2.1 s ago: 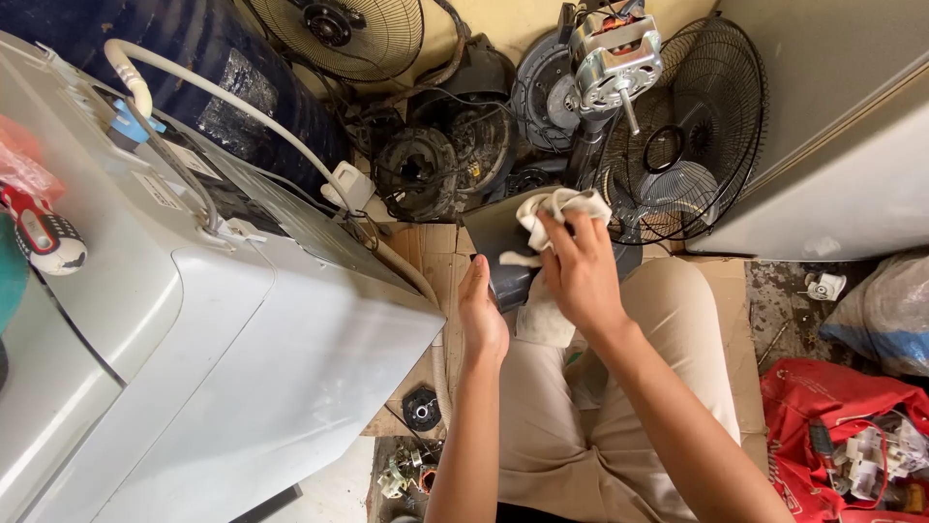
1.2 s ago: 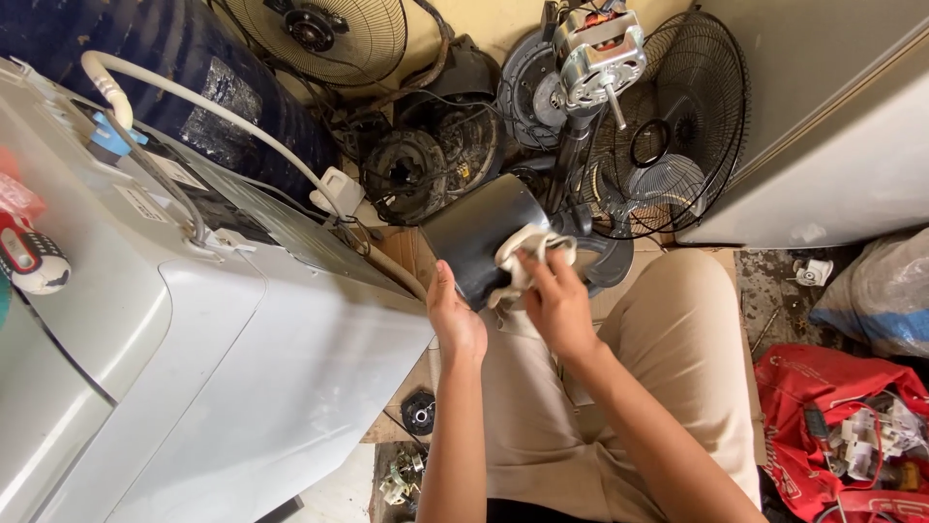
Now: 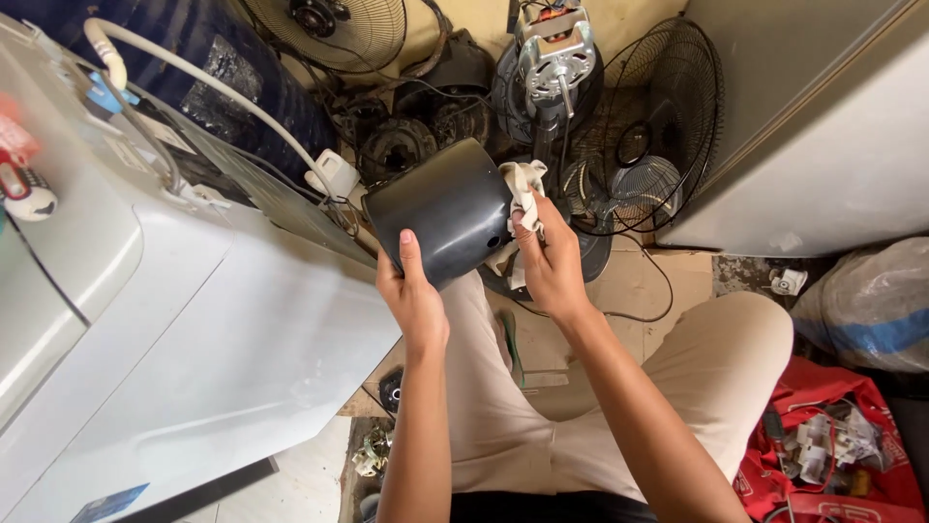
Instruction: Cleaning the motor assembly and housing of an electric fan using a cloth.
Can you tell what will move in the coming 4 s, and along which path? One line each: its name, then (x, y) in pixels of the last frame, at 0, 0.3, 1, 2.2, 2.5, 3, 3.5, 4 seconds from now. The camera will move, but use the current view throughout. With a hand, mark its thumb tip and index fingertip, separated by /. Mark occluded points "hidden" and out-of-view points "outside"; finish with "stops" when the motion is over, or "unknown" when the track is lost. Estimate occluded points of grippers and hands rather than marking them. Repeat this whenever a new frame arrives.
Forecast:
black plastic fan motor cover: (440, 214) (415, 224) (436, 247) (482, 209) (493, 228) (497, 230) (499, 234) (487, 232)
white cleaning cloth: (524, 203) (508, 211) (486, 244) (540, 202) (541, 185) (544, 202) (515, 231) (509, 233)
left hand: (404, 233)/(412, 221) (390, 255)/(394, 238) (404, 258)/(413, 249) (431, 211)/(437, 201) (445, 222)/(459, 214) (445, 234)/(462, 223) (446, 242)/(460, 225) (436, 242)/(445, 227)
right hand: (524, 211)/(517, 177) (511, 221)/(494, 198) (475, 283)/(462, 249) (557, 231)/(532, 197) (528, 215)/(526, 173) (552, 239)/(533, 213) (502, 265)/(491, 238) (499, 265)/(488, 233)

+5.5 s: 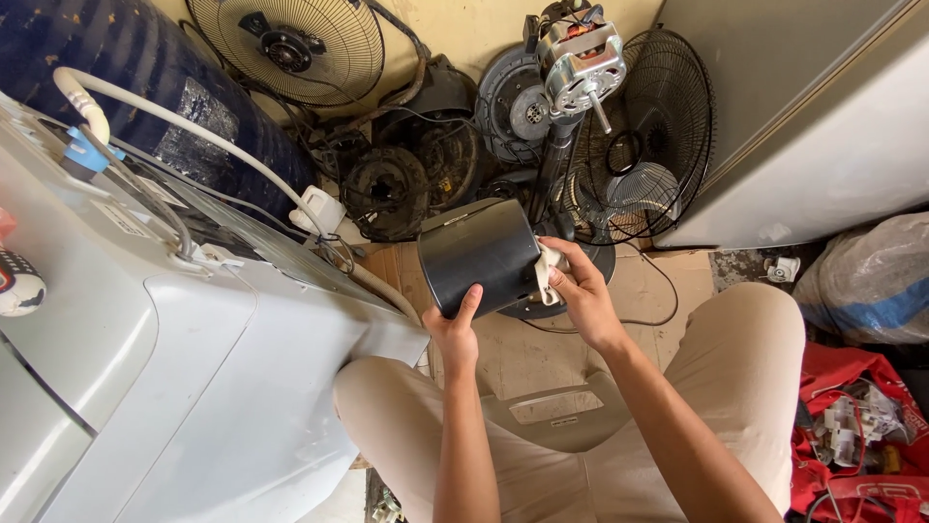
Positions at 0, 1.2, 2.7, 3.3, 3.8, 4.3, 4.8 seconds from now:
black plastic fan motor cover: (479, 257) (491, 259) (508, 262) stops
white cleaning cloth: (549, 270) (552, 257) (553, 287) (549, 290) (547, 292) (522, 295) (512, 305)
left hand: (482, 284)/(476, 300) (504, 291)/(497, 318) (461, 274)/(477, 266) (463, 273)/(478, 268) (463, 274)/(476, 270) (469, 280)/(478, 273) (476, 278)/(477, 275)
right hand: (550, 269)/(544, 244) (545, 247)/(558, 248) (527, 277)/(563, 226) (531, 264)/(551, 226) (529, 277)/(551, 237) (502, 278)/(557, 241) (507, 279)/(560, 242)

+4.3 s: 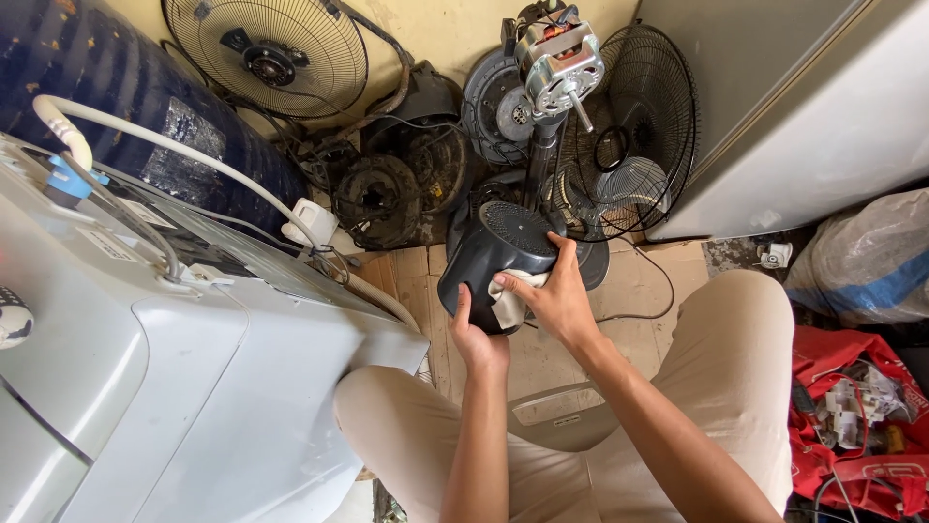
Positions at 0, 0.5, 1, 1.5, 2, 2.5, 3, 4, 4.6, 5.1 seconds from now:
black plastic fan motor cover: (498, 263) (494, 262) (487, 266) (484, 267) (474, 269) (485, 267) (498, 253) (488, 261) stops
white cleaning cloth: (512, 296) (502, 307) (507, 306) (569, 281) (534, 221) (566, 265) (556, 274) (578, 277) (532, 240) (537, 258)
left hand: (459, 284)/(468, 276) (465, 281)/(467, 279) (446, 279)/(459, 275) (435, 283)/(450, 279) (427, 291)/(448, 282) (438, 287)/(454, 280) (456, 292)/(483, 267) (451, 289)/(460, 275) (460, 295)/(476, 283) (503, 304)/(494, 281)
right hand: (491, 280)/(545, 239) (495, 281)/(548, 240) (514, 274)/(551, 242) (591, 225)/(595, 220) (524, 266)/(511, 236) (564, 258)/(560, 232) (524, 281)/(548, 259) (593, 259)/(594, 236) (523, 301)/(515, 249) (535, 294)/(507, 270)

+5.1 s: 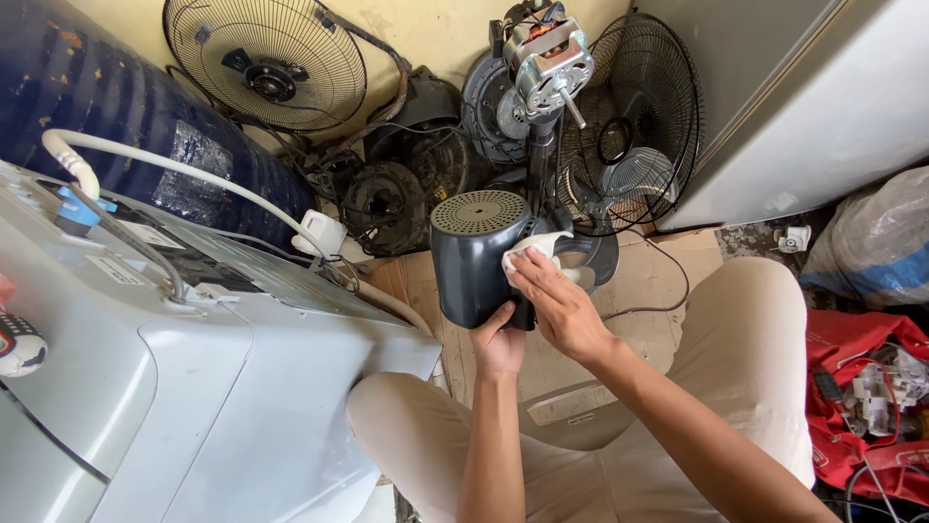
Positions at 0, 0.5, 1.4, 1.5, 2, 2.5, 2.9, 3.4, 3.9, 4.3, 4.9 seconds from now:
black plastic fan motor cover: (483, 260) (483, 258) (498, 262) (498, 263) (499, 250) (510, 262) (500, 260) (491, 259) (495, 255) (495, 262) (508, 272)
white cleaning cloth: (534, 254) (549, 241) (535, 257) (535, 260) (540, 240) (553, 245) (551, 248) (548, 235) (544, 232) (538, 249) (519, 264)
left hand: (506, 302)/(496, 280) (512, 303)/(496, 276) (541, 304)/(539, 284) (549, 305)/(546, 288) (552, 306)/(549, 288) (555, 313)/(541, 288) (544, 301)/(529, 284) (531, 303)/(514, 286) (522, 307)/(527, 307) (498, 283)/(506, 319) (501, 284)/(507, 325)
right hand: (535, 290)/(505, 268) (552, 270)/(544, 232) (513, 303)/(487, 277) (517, 312)/(493, 285) (523, 293)/(487, 253) (560, 229)/(535, 197) (562, 217)/(540, 236) (553, 224)/(550, 241) (551, 214)/(533, 198) (547, 236)/(534, 219) (505, 283)/(490, 255)

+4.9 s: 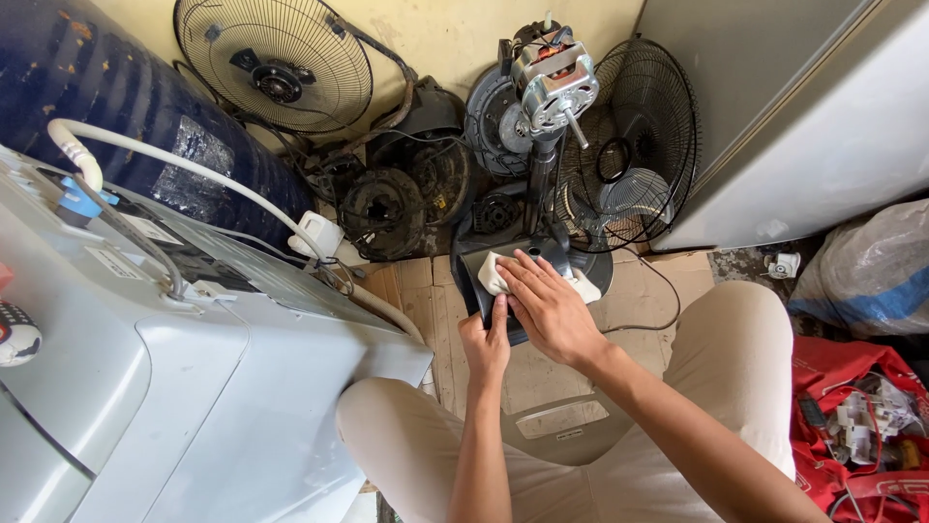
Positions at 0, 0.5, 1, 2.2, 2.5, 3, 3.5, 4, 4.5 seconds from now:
black plastic fan motor cover: (511, 285) (535, 305) (495, 297) (524, 328) (512, 321) (508, 312) stops
white cleaning cloth: (523, 278) (601, 322) (528, 266) (540, 259) (516, 282) (552, 268) (547, 286) (512, 249) (524, 279)
left hand: (503, 296)/(507, 337) (509, 301)/(505, 347) (439, 287)/(454, 305) (474, 299)/(471, 335) (473, 303)/(466, 330) (454, 305)/(451, 332) stops
right hand: (508, 296)/(495, 267) (551, 250)/(543, 257) (534, 278)/(527, 265) (539, 275)/(532, 265) (504, 315)/(513, 279) (528, 301)/(517, 290) (557, 276)/(538, 260) (518, 266)/(527, 260) (530, 296)/(510, 284)

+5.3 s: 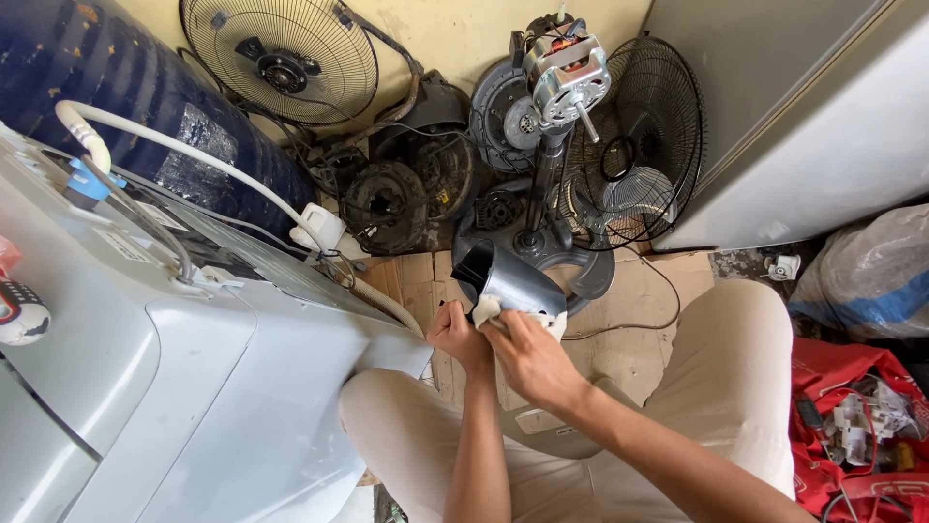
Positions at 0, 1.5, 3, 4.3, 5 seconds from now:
black plastic fan motor cover: (509, 289) (488, 281) (492, 288) (491, 281) (498, 291)
white cleaning cloth: (508, 315) (530, 297) (543, 259) (517, 272) (558, 267)
left hand: (459, 303)/(448, 334) (424, 279)/(439, 287) (431, 284)/(446, 291) (431, 279)/(450, 290) (454, 280)/(459, 301)
right hand: (495, 337)/(483, 326) (531, 324)/(516, 308) (543, 288)/(536, 266) (516, 297)/(505, 279) (556, 278)/(549, 267)

